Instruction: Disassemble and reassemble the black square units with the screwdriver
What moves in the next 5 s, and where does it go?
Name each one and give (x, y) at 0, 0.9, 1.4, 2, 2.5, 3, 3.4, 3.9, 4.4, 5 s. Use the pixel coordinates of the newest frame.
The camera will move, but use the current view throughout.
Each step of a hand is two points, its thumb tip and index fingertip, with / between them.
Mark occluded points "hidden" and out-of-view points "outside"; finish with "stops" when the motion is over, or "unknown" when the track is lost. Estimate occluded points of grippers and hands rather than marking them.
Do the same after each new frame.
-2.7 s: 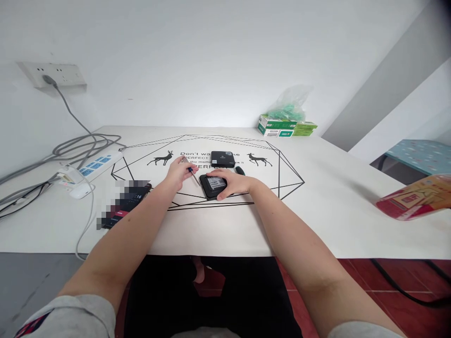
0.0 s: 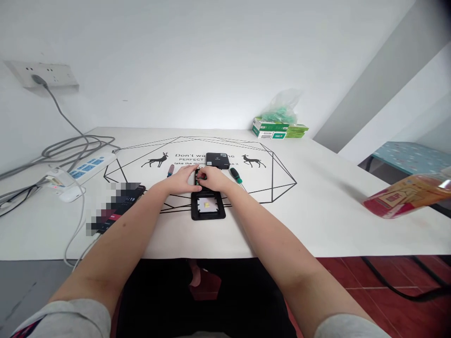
black square case shell: (206, 183) (209, 181) (209, 181) (208, 184) (206, 180) (203, 177) (204, 178) (195, 174) stops
green circuit board: (202, 177) (206, 171) (206, 168) (212, 171) (232, 176) stops
green and black screwdriver: (236, 176) (236, 170) (235, 167) (256, 173) (254, 169) (252, 166) (251, 164) (207, 163) (201, 167) (200, 167)
left hand: (200, 188)/(199, 166) (197, 174)/(204, 172) (196, 171)/(206, 168) (199, 174)/(211, 166) (204, 188)/(201, 162) (202, 184)/(198, 161) (197, 182)/(193, 179) (200, 215)/(197, 202) (200, 213)/(199, 200) (205, 215)/(206, 186)
right hand: (201, 181)/(198, 180) (209, 163)/(211, 166) (235, 167)/(235, 168) (218, 163)/(216, 165) (234, 168)/(235, 166) (237, 168)/(239, 166) (251, 169)/(253, 163) (200, 160)/(202, 144) (195, 167)/(196, 151) (198, 168)/(200, 152)

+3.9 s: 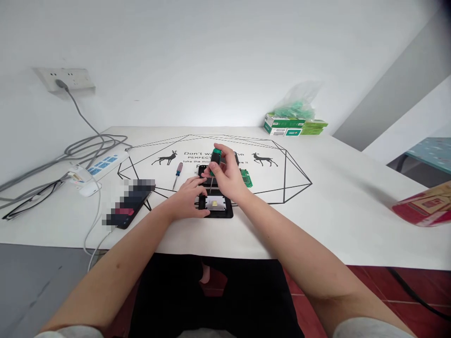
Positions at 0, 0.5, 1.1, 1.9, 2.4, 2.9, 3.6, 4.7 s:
green and black screwdriver: (215, 161) (208, 165) (208, 165) (209, 166) (208, 171) (211, 170) (214, 169) (215, 170)
left hand: (207, 213)/(205, 200) (208, 211)/(206, 198) (212, 213)/(214, 185) (212, 214)/(214, 186) unknown
right hand: (208, 159)/(210, 142) (203, 165)/(205, 149) (206, 167)/(208, 150) (205, 168)/(208, 149) (201, 171)/(202, 160) (219, 160)/(207, 159) (216, 164)/(212, 155) (225, 162)/(212, 157)

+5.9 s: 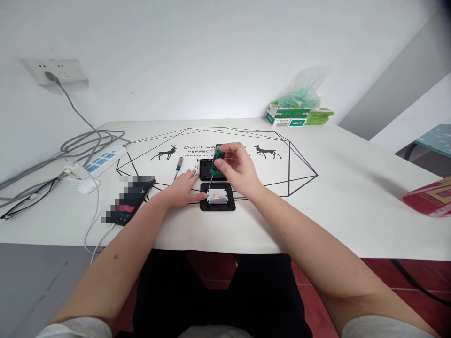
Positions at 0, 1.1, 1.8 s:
right hand: (215, 161)/(218, 152) (210, 167)/(222, 152) (221, 155)/(222, 142)

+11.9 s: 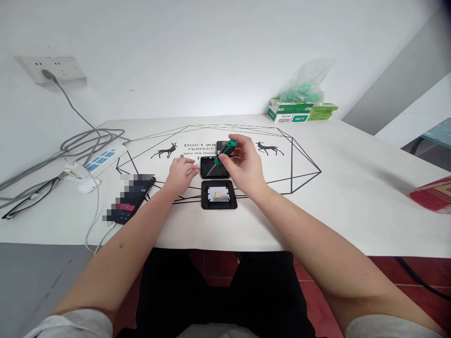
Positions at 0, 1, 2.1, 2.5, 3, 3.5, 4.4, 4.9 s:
green and black screwdriver: (225, 153) (228, 160) (230, 166) (230, 167) (229, 165) stops
left hand: (196, 170)/(199, 170) (209, 205)/(208, 190) (210, 205)/(207, 191) (209, 190)/(209, 178) (208, 189)/(207, 174) (210, 205)/(206, 189) (211, 205)/(209, 172) (211, 205)/(209, 171)
right hand: (221, 156)/(226, 138) (222, 160)/(220, 144) (227, 156)/(222, 156) (234, 153)/(223, 159) (233, 149)/(222, 153) (227, 156)/(223, 152) (225, 160)/(225, 151) (230, 151)/(219, 150)

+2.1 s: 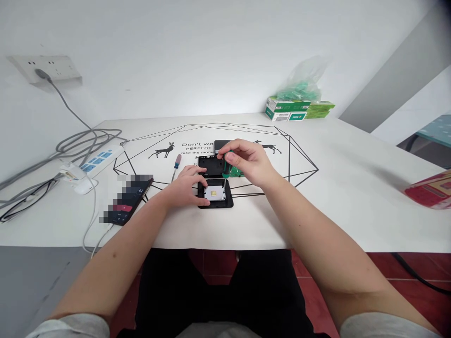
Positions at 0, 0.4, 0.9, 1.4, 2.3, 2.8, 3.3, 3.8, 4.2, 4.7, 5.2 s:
left hand: (208, 204)/(205, 191) (207, 189)/(207, 178) (206, 188)/(204, 173) (208, 204)/(204, 188) (209, 205)/(207, 171) stops
right hand: (224, 155)/(219, 155) (231, 152)/(220, 158) (230, 148)/(219, 152) (224, 155)/(220, 151) (222, 159)/(222, 150) (227, 150)/(216, 149) (222, 161)/(226, 150) (228, 150)/(219, 150) (224, 156)/(232, 149) (224, 158)/(226, 149) (229, 152)/(225, 149)

